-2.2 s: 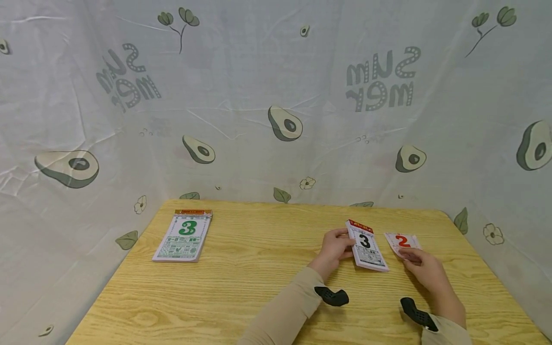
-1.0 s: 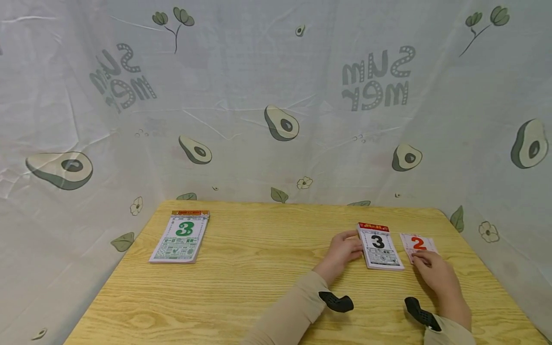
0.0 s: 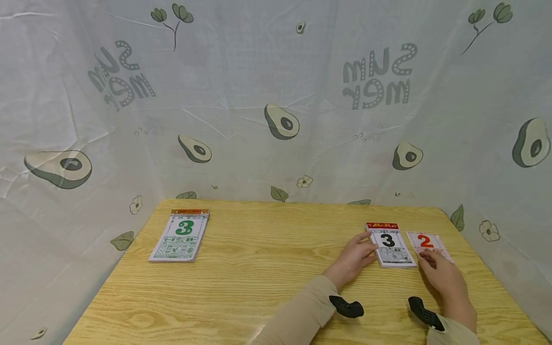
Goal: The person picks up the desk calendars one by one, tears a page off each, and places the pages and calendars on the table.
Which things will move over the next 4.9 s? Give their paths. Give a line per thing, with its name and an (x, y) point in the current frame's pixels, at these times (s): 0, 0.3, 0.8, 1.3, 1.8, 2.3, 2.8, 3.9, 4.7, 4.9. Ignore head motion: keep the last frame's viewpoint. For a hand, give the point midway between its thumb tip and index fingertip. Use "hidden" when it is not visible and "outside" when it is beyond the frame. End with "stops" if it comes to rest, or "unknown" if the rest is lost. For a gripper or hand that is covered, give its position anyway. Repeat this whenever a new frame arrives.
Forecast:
left hand: (380, 238) (382, 238) (386, 240) (380, 238) (371, 235) (363, 234) (350, 230) (295, 219) (249, 205) (237, 203)
right hand: (425, 254) (426, 254) (427, 254) (426, 252) (429, 247) (430, 238) (424, 232) (391, 223) (344, 227) (334, 231)

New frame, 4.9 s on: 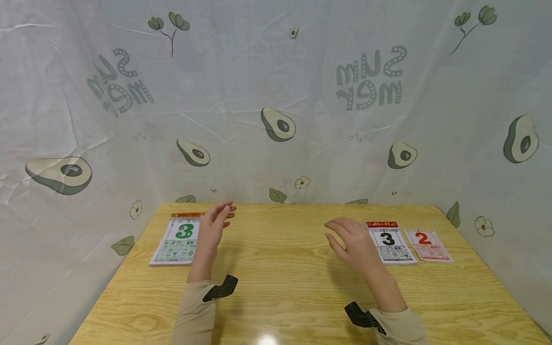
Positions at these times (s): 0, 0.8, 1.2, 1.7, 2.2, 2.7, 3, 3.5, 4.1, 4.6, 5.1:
left hand: (236, 205) (188, 207) (170, 213) (156, 223) (148, 232) (143, 236) (146, 235) (149, 234) (145, 237) stops
right hand: (331, 230) (303, 245) (291, 256) (276, 264) (260, 261) (244, 259) (235, 258) (223, 257) (210, 251) stops

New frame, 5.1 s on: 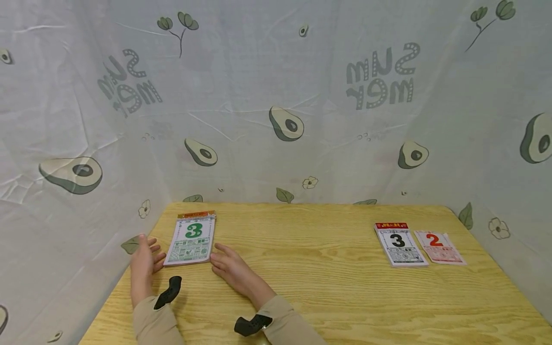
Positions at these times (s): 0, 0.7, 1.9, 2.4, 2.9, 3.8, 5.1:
large tear-off calendar with green print: (191, 239) (193, 239) (193, 238) (193, 236) (193, 231) (201, 221) (230, 216)
left hand: (153, 238) (160, 238) (173, 244) (172, 242) (174, 237) (181, 230) (210, 224)

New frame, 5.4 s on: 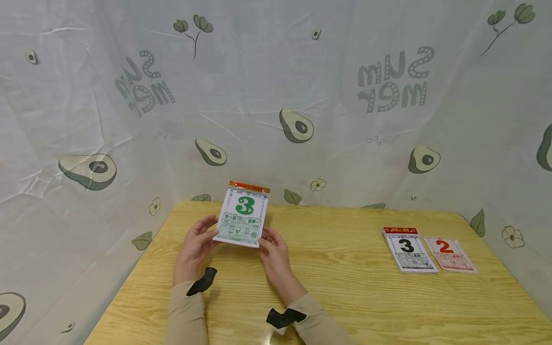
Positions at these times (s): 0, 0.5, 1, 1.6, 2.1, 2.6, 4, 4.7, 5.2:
large tear-off calendar with green print: (242, 215) (254, 213) (265, 215) (277, 218) (288, 221) (295, 225) (298, 227) stops
left hand: (223, 223) (234, 221) (245, 221) (261, 224) (271, 226) (277, 225) (282, 223) stops
right hand: (266, 232) (278, 231) (291, 231) (305, 233) (316, 237) (324, 241) (327, 242) (336, 226) (314, 227)

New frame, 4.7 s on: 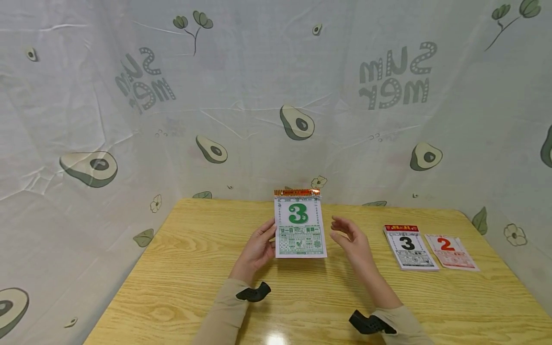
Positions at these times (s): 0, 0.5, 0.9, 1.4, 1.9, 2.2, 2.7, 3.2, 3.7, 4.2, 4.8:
large tear-off calendar with green print: (299, 224) (301, 225) (300, 225) (302, 225) (302, 226) (303, 226) (303, 227) (301, 224) (299, 224) (303, 228) (306, 234)
right hand: (336, 224) (314, 224) (291, 242) (287, 253) (288, 253) (290, 252) (294, 250) (297, 244) (299, 241) (308, 234) (329, 221)

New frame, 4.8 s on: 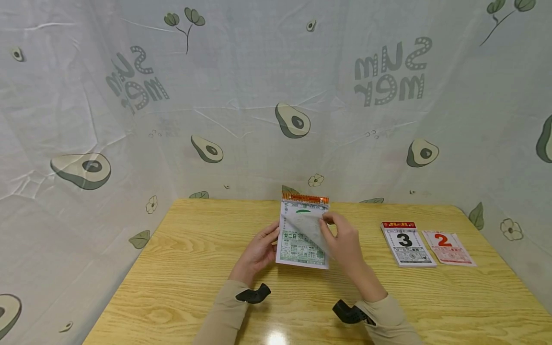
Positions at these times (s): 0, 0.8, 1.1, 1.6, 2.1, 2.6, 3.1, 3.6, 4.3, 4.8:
large tear-off calendar with green print: (304, 233) (306, 237) (306, 238) (307, 239) (308, 240) (309, 243) (312, 247) stops
thin calendar page with green 3: (307, 223) (323, 223) (326, 223) (329, 224) (332, 224) (336, 226) (341, 227) stops
left hand: (288, 224) (290, 226) (291, 227) (292, 227) (293, 228) (295, 230) (299, 233) stops
right hand: (326, 220) (345, 211) (349, 208) (353, 208) (355, 208) (359, 207) (365, 206) stops

